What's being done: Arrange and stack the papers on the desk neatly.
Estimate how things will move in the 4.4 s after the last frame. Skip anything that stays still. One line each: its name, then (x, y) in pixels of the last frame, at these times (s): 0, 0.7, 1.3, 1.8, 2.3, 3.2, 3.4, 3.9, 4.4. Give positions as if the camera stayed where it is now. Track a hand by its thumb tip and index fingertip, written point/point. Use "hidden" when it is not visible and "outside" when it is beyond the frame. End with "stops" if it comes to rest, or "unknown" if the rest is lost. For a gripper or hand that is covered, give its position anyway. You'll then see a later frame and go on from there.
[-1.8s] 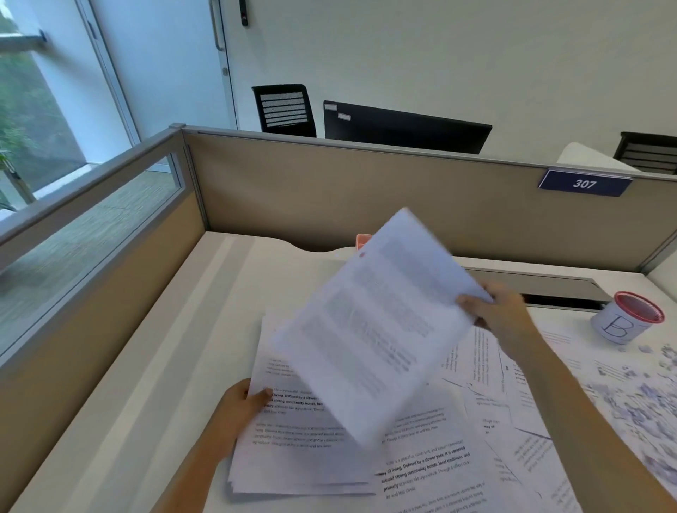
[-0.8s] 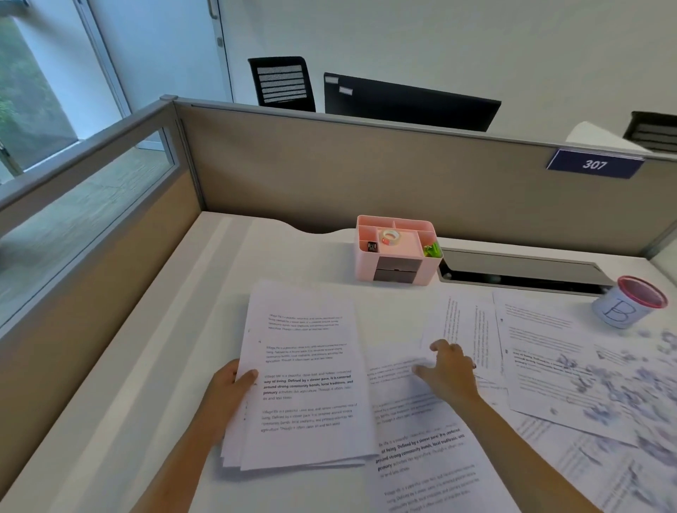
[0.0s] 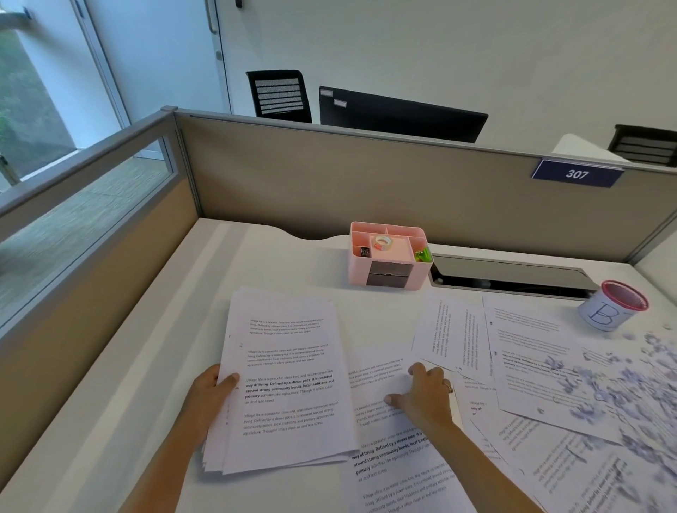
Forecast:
stack of printed papers: (282, 381) (278, 380) (280, 385) (302, 400) (313, 397) (255, 371) (256, 367) (262, 362) (266, 372)
printed paper sheet: (400, 436) (403, 428) (422, 379) (312, 391) (317, 397) (260, 368) (261, 366) (265, 361) (270, 372)
printed paper sheet: (453, 336) (453, 336) (453, 336) (453, 336) (453, 336) (401, 347) (394, 350) (395, 347) (402, 314)
printed paper sheet: hidden (478, 402) (478, 402) (478, 402) (478, 402) (415, 441) (420, 411) stops
left hand: (235, 375)/(240, 369) (231, 376)/(237, 371) (236, 377)/(241, 372) (264, 381)/(268, 382) (276, 386)/(273, 378) (218, 373)/(216, 364) (218, 370)/(216, 363) (224, 364)/(224, 356) (229, 372)/(229, 363)
right hand: (384, 395)/(411, 372) (401, 392)/(418, 371) (439, 334)/(443, 329) (362, 365)/(356, 361) (409, 367)/(436, 349) (377, 361)/(369, 343) (404, 344)/(412, 317) (402, 347)/(414, 315) (434, 279)/(432, 277)

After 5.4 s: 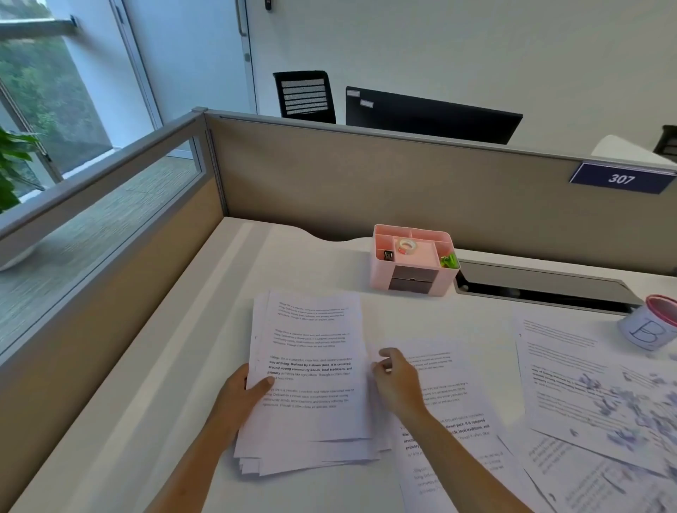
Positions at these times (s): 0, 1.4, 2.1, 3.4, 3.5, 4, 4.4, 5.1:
stack of printed papers: (310, 383) (290, 427) (309, 385) (392, 363) (388, 362) (417, 376) (402, 382) (406, 392)
printed paper sheet: (314, 368) (276, 364) hidden hidden hidden hidden hidden hidden
printed paper sheet: (455, 423) (365, 329) (304, 373) (417, 357) (412, 356) (451, 372) (432, 378) (438, 392)
printed paper sheet: (587, 383) (587, 383) (587, 383) (534, 372) (524, 371) (548, 387) (571, 380) (672, 338)
left hand: (273, 377)/(270, 367) (269, 381)/(271, 373) (269, 377)/(271, 366) (354, 358)/(353, 355) (361, 369)/(361, 364) (380, 378)/(379, 374) (365, 385)/(365, 382) (367, 394)/(367, 390)
right hand: (377, 362)/(376, 353) (410, 301)/(413, 306) (355, 361)/(363, 341) (491, 404)/(483, 392) (513, 395)/(503, 385) (568, 411)/(594, 414) (602, 392)/(613, 394) outside

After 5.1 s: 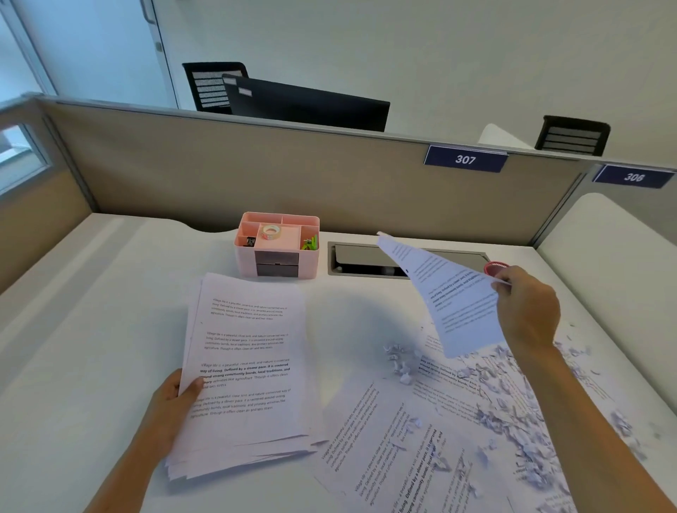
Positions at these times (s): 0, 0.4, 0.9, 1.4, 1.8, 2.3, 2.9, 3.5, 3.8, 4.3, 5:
stack of printed papers: (248, 372) (248, 374) (253, 386) (255, 374) (254, 373) (251, 375) (253, 375) (247, 375) (242, 426) (249, 388) (255, 387)
printed paper sheet: (450, 294) (378, 280) (256, 361) (252, 363) (251, 365) (248, 364) (251, 367) (241, 366) hidden hidden hidden
printed paper sheet: (407, 450) (407, 450) (407, 450) (407, 450) (393, 456) (401, 393) (426, 315) (345, 277) (252, 320) (216, 379) (232, 381)
left hand: (201, 379)/(203, 375) (204, 377)/(207, 373) (208, 369)/(211, 378) (215, 379)/(213, 372) (213, 380)/(211, 373) (213, 380)/(211, 373) (213, 380)/(212, 375) (209, 381)/(210, 375) (207, 383)/(211, 381) (204, 383)/(210, 378) (209, 390)/(213, 377)
right hand: (500, 281)/(502, 276) (423, 304)/(427, 302) (308, 368)/(311, 365) (359, 380)/(369, 365) (366, 390)/(371, 363) (378, 336)/(384, 327) (420, 243)/(412, 242) (384, 204)/(389, 210) (332, 280)/(329, 277) (304, 324)/(296, 324) (371, 367)/(375, 352)

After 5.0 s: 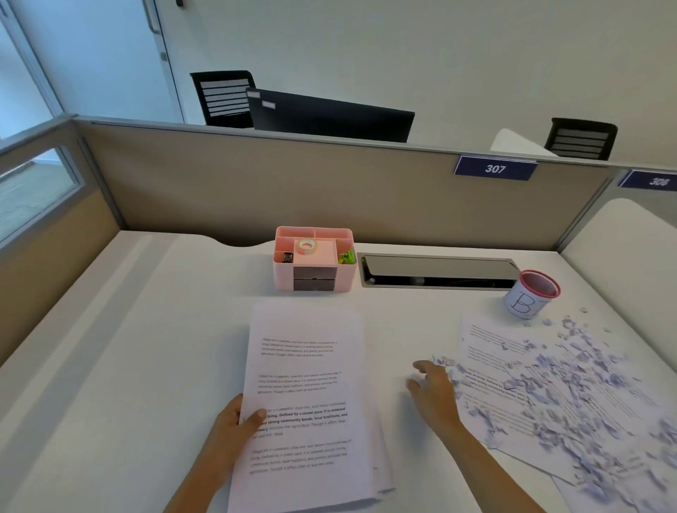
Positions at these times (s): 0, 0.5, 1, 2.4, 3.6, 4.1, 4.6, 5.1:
stack of printed papers: (309, 407) (346, 385) (338, 385) (326, 389) (389, 413) (404, 407) (326, 387) (309, 386)
printed paper sheet: (305, 407) (346, 387) (339, 390) (326, 390) hidden hidden hidden hidden
printed paper sheet: (508, 386) (514, 382) (509, 399) (579, 318) (431, 386) (458, 393) (369, 381) (349, 382)
printed paper sheet: (598, 402) (598, 402) (598, 402) (598, 402) (598, 402) (598, 402) (595, 397) (545, 382)
left hand: (265, 412)/(266, 399) (313, 402)/(312, 389) (309, 405)/(306, 391) (296, 419)/(295, 403) (349, 416)/(347, 399) (363, 419)/(357, 402) (310, 423)/(310, 400) (298, 425)/(287, 413)
right hand: (420, 382)/(422, 366) (492, 402)/(490, 390) (474, 385)/(469, 370) (552, 295)/(555, 286) (423, 357)/(432, 332) (437, 372)/(444, 340) (572, 394)/(571, 382) (565, 418)/(541, 389)

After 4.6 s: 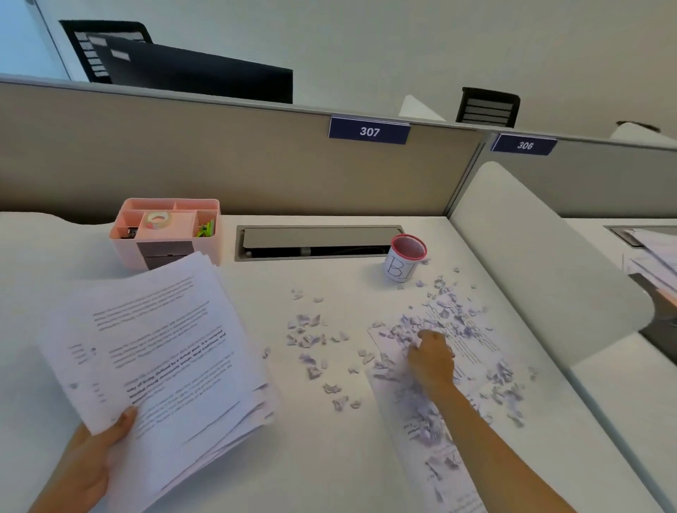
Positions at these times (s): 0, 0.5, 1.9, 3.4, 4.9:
stack of printed papers: (161, 370) (146, 371) (130, 377) (187, 428) (128, 378)
printed paper sheet: (169, 360) (154, 360) (134, 365) (177, 405) hidden
printed paper sheet: (444, 349) (406, 341) (343, 342) (253, 293) (128, 374)
left hand: (133, 411)/(137, 386) (121, 415)/(117, 403) (115, 419)/(109, 394) (147, 409)/(150, 393) (83, 407)/(86, 395)
right hand: (419, 349)/(422, 337) (413, 372)/(397, 347) (395, 353)/(415, 347) (298, 234)/(304, 229) (316, 335)/(321, 329)

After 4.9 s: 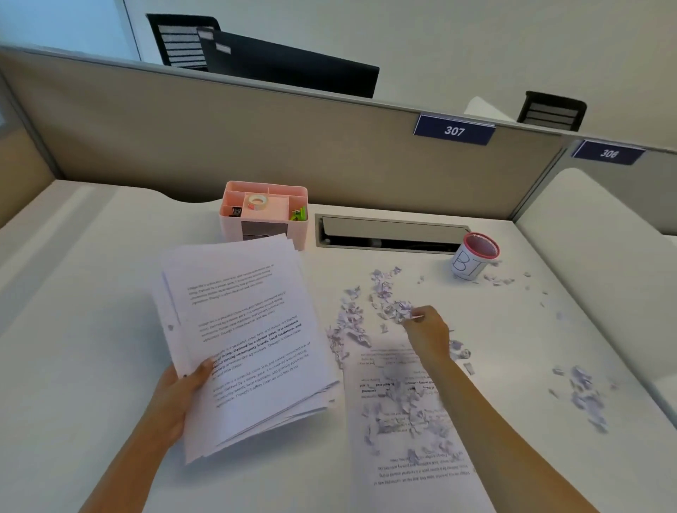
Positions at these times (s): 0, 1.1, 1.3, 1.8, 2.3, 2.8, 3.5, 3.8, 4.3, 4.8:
stack of printed papers: (245, 341) (245, 341) (245, 342) (241, 350) (244, 352) (215, 333) (120, 356) (113, 369) (111, 369) (96, 381)
printed paper sheet: (249, 336) (249, 335) (248, 337) (244, 342) (245, 346) (182, 267) (104, 288) (112, 290) (110, 293) (84, 372)
printed paper sheet: (410, 423) (422, 351) (450, 315) (467, 286) (394, 273) (251, 311) (142, 345) (145, 363) (148, 361) (159, 309)
left hand: (212, 360)/(213, 350) (210, 364)/(211, 347) (210, 365)/(210, 349) (210, 371)/(207, 358) (210, 371)/(206, 357) (178, 351)/(192, 348) (74, 362)/(84, 350) (75, 366)/(86, 352) (72, 366)/(84, 357) (64, 347)/(82, 348)
right hand: (407, 322)/(410, 317) (425, 293)/(429, 288) (450, 257)/(444, 258) (463, 226)/(464, 225) (427, 254)/(424, 241) (318, 289)/(321, 294) (243, 309)/(284, 281) (191, 318)/(189, 281) (157, 312)/(161, 301) (213, 274)/(216, 276)

